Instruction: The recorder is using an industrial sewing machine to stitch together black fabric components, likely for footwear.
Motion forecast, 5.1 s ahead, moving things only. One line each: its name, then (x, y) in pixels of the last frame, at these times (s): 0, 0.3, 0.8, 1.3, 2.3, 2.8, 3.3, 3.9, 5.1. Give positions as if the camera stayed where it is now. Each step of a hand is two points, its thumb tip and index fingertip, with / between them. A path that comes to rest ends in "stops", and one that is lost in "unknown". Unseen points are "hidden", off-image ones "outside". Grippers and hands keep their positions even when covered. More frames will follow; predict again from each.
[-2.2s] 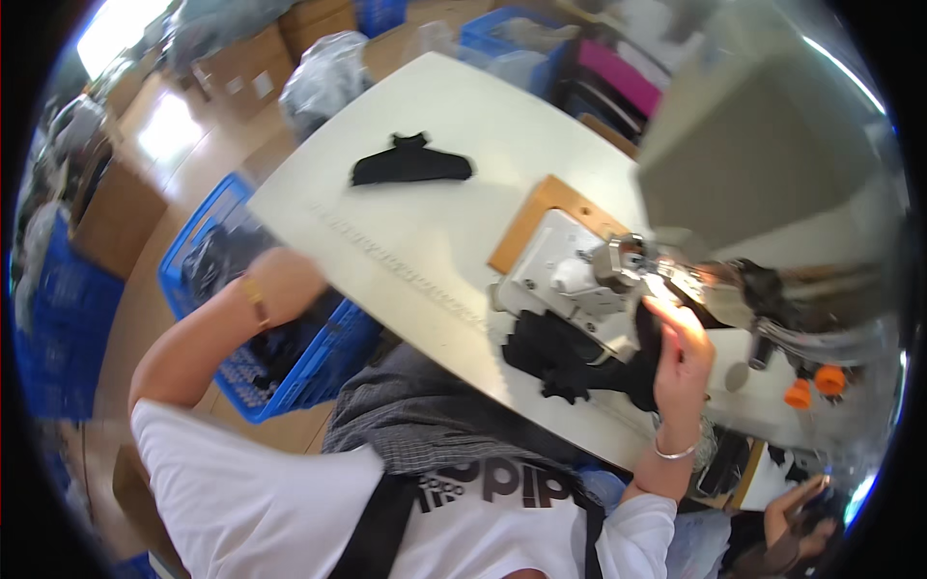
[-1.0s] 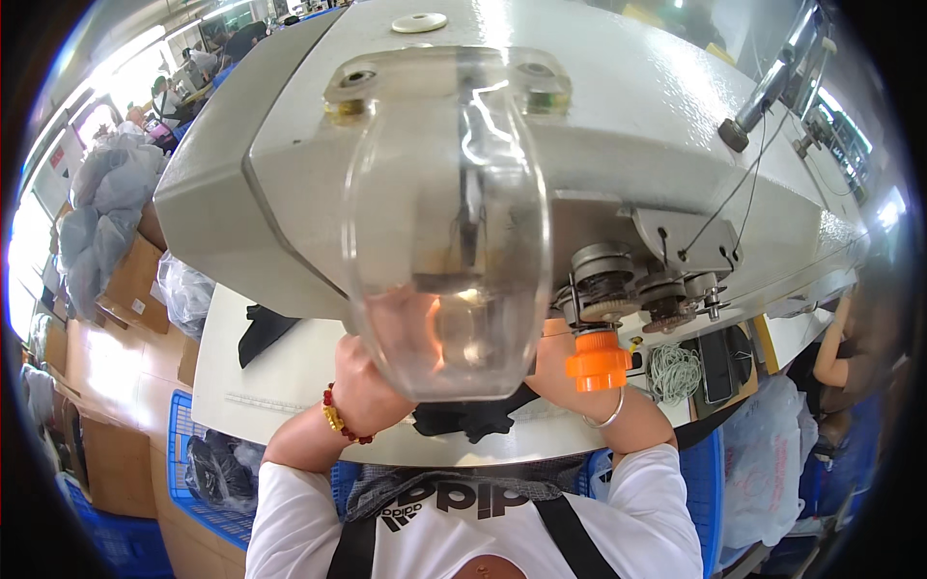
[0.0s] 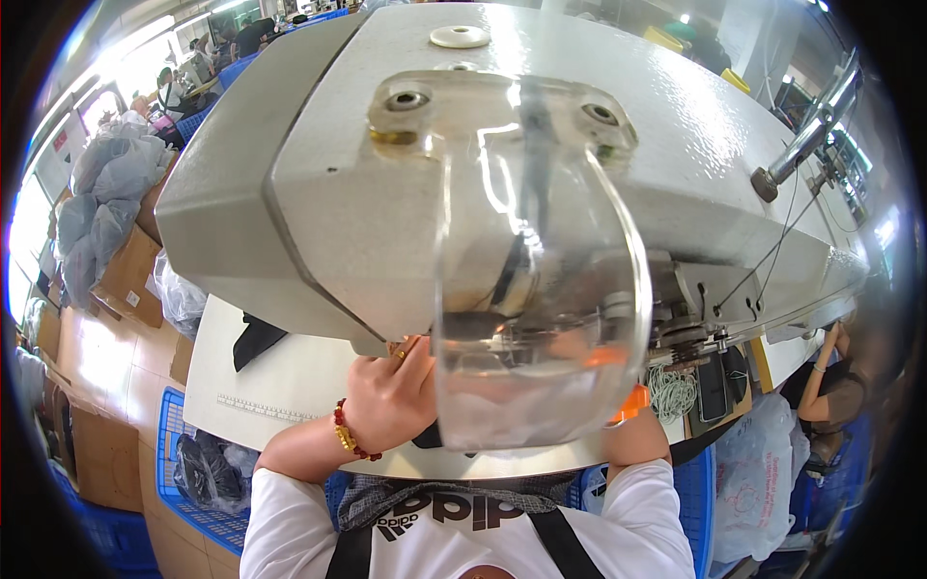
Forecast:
left hand: (423, 361)/(430, 361) (426, 368)/(424, 374) (430, 364)/(432, 370) (439, 368)/(445, 364) (432, 365)/(444, 356) (426, 358)/(420, 344) (448, 379)/(457, 372) (451, 380)/(462, 368) (428, 385)/(425, 364)
right hand: (522, 376)/(525, 365) (520, 375)/(531, 372) (531, 355)/(536, 360) (534, 365)/(509, 348) (589, 341)/(592, 337) (521, 352)/(505, 339) (518, 360)/(516, 355) (520, 377)/(521, 366) (497, 403)/(494, 390)

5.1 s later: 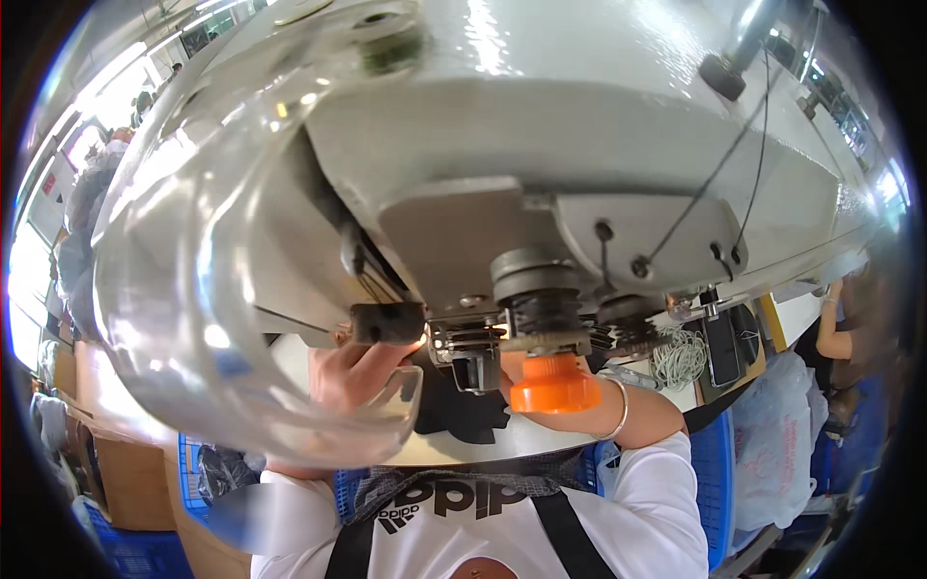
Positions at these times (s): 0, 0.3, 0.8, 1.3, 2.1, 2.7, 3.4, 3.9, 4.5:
left hand: (409, 370)/(402, 349) (417, 375)/(432, 363) (410, 366)/(408, 363) (389, 363)/(392, 346) (418, 373)/(429, 355) (412, 360)/(420, 345) (424, 374)/(424, 363) (419, 370)/(436, 359) (407, 361)/(416, 349)
right hand: (485, 384)/(480, 371) (477, 387)/(477, 368) (474, 397)/(476, 368) (484, 380)/(480, 367) (471, 399)/(466, 372) (474, 388)/(467, 360) (495, 357)/(463, 339) (486, 360)/(460, 343) (478, 375)/(468, 351)

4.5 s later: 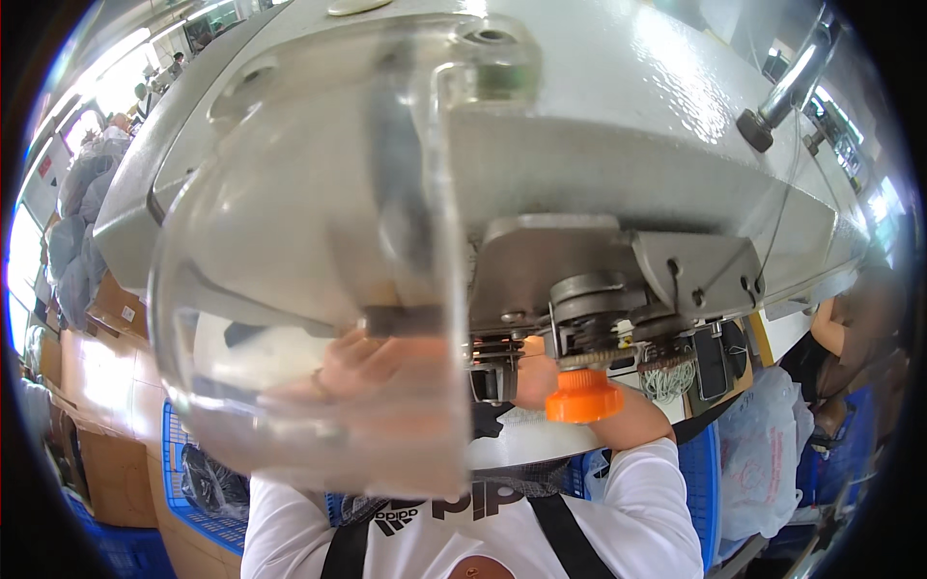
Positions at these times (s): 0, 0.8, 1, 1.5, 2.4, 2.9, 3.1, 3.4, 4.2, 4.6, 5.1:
black fabric shoe panel: hidden hidden hidden hidden hidden (300, 306) (325, 368) (300, 436) (232, 507) (233, 506) (222, 420)
metal thread snips: hidden hidden hidden hidden (630, 396) (601, 386) (615, 398) (600, 414) (285, 476) (278, 469) (321, 480)
left hand: (408, 365)/(417, 354) (416, 361)/(415, 342) (425, 360)/(419, 330) (416, 356)/(403, 342) (396, 318)/(395, 306) (301, 248)/(310, 230) (310, 342)/(306, 343) (305, 426)/(299, 412) (274, 502)/(267, 509) (269, 507)/(259, 518) (232, 416)/(227, 416)
right hand: (478, 382)/(470, 358) (480, 368)/(475, 354) (477, 374)/(469, 360) (462, 360)/(454, 351) (488, 402)/(488, 390) (619, 400)/(622, 394) (629, 407)/(633, 404) (612, 421)/(605, 409) (321, 472)/(323, 461) (323, 465)/(320, 447) (359, 475)/(366, 462)

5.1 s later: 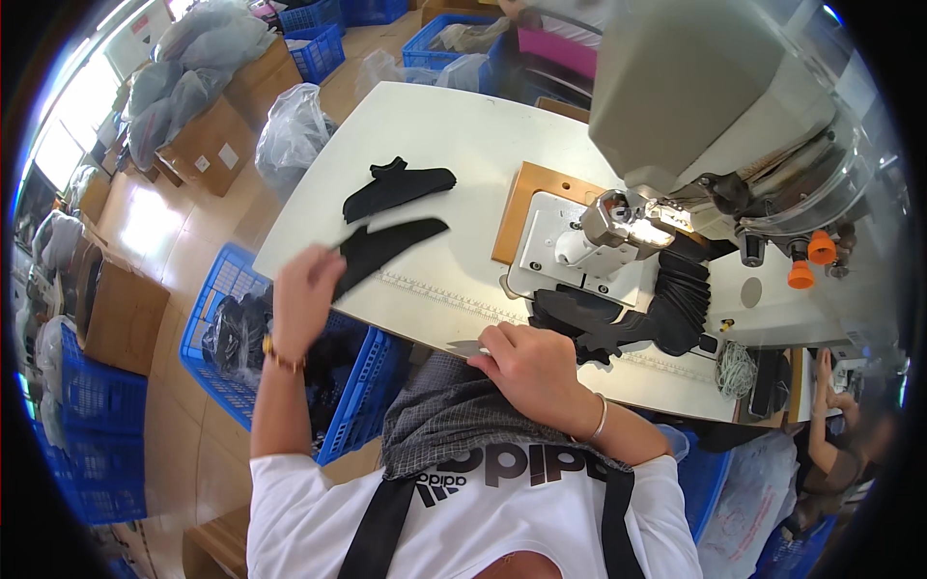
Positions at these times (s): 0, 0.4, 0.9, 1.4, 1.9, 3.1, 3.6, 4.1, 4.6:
black fabric shoe panel: (380, 246) (406, 187) (483, 178) stops
black fabric shoe panel: hidden hidden (657, 329) (652, 326) (653, 302) hidden hidden hidden hidden
metal thread snips: (471, 347) (627, 367) (701, 347) (714, 366) stops
black notched fabric overlay: hidden (584, 324) (592, 329) (591, 329) (609, 322) hidden hidden hidden hidden
left hand: (340, 264)/(332, 264) (370, 185)/(363, 185) (542, 318)/(561, 299) (551, 322)/(569, 312) (577, 297)/(599, 286) (591, 258)/(602, 243) (587, 264)/(596, 252) (593, 263)/(597, 250) (596, 275)/(599, 259)
right hand: (479, 362)/(496, 349) (618, 374)/(634, 364) (694, 365)/(709, 357) (653, 349)/(675, 329) (683, 299)/(689, 293) (659, 284)/(646, 262) (654, 290)/(647, 267) (651, 291)/(650, 268) (653, 277)/(647, 262)

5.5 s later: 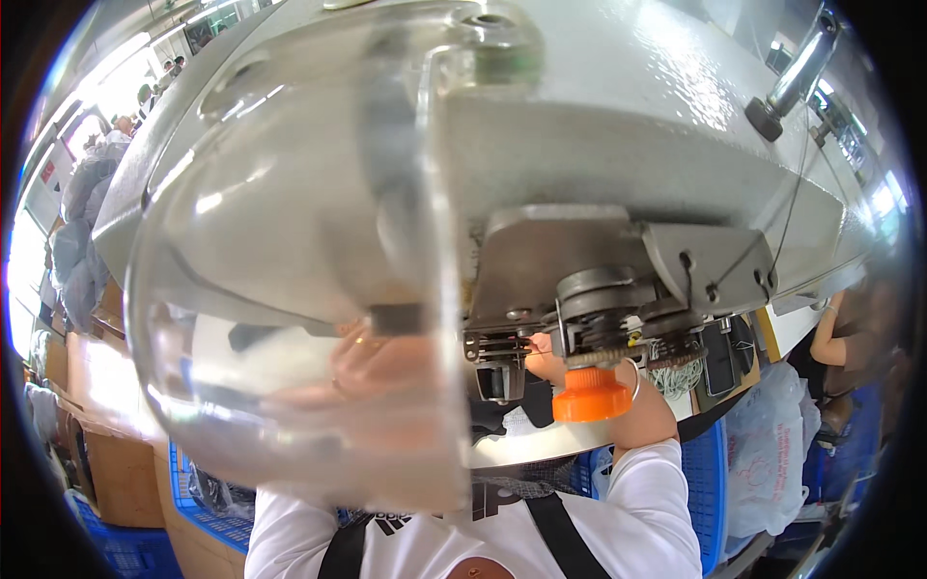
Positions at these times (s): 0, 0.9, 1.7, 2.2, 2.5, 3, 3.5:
left hand: (408, 368)/(411, 354) (413, 368)/(409, 353) (419, 366)/(425, 347) (405, 363)/(419, 335) (406, 376)/(418, 362) (409, 362)/(414, 350) (411, 365)/(415, 355)
right hand: (500, 366)/(488, 342) (470, 410)/(471, 379) (475, 413)/(474, 381) (480, 405)/(474, 373) (480, 393)/(475, 379) (472, 400)/(464, 379) (491, 367)/(469, 353)

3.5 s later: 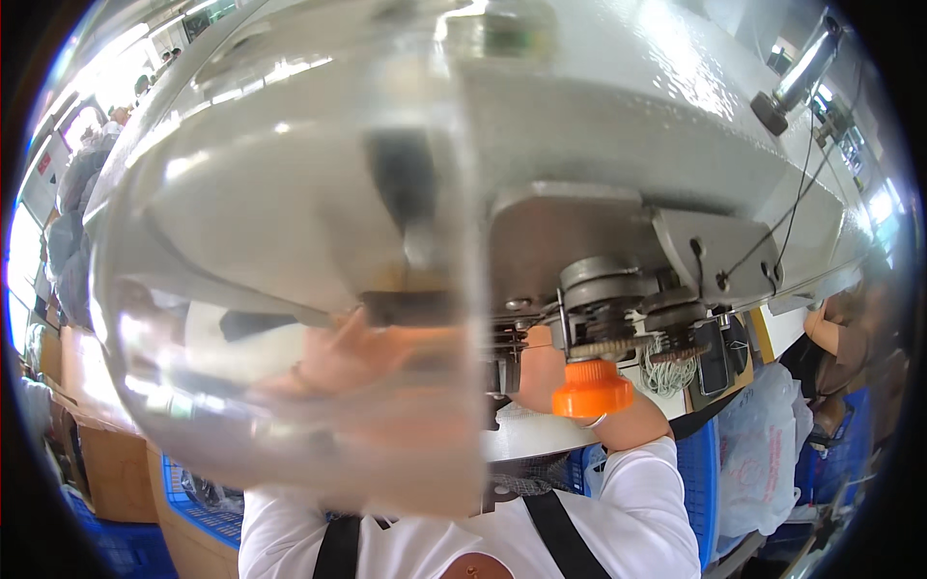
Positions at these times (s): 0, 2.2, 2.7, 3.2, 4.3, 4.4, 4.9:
black fabric shoe panel: hidden hidden hidden hidden (456, 357) (454, 350) (463, 334)
black notched fabric overlay: hidden hidden hidden (449, 394) (449, 394) (449, 394) (469, 398)
left hand: (402, 355)/(406, 345) (409, 344)/(405, 324) (416, 327)/(407, 316) (382, 251)/(383, 244) (268, 351)/(251, 337) (269, 349)/(251, 336) (413, 404)/(425, 386)
right hand: (479, 355)/(458, 341) (475, 356)/(462, 335) (483, 344)/(479, 332) (475, 371)/(481, 362) (476, 361)/(474, 346) (476, 356)/(469, 342) (493, 330)/(473, 317)

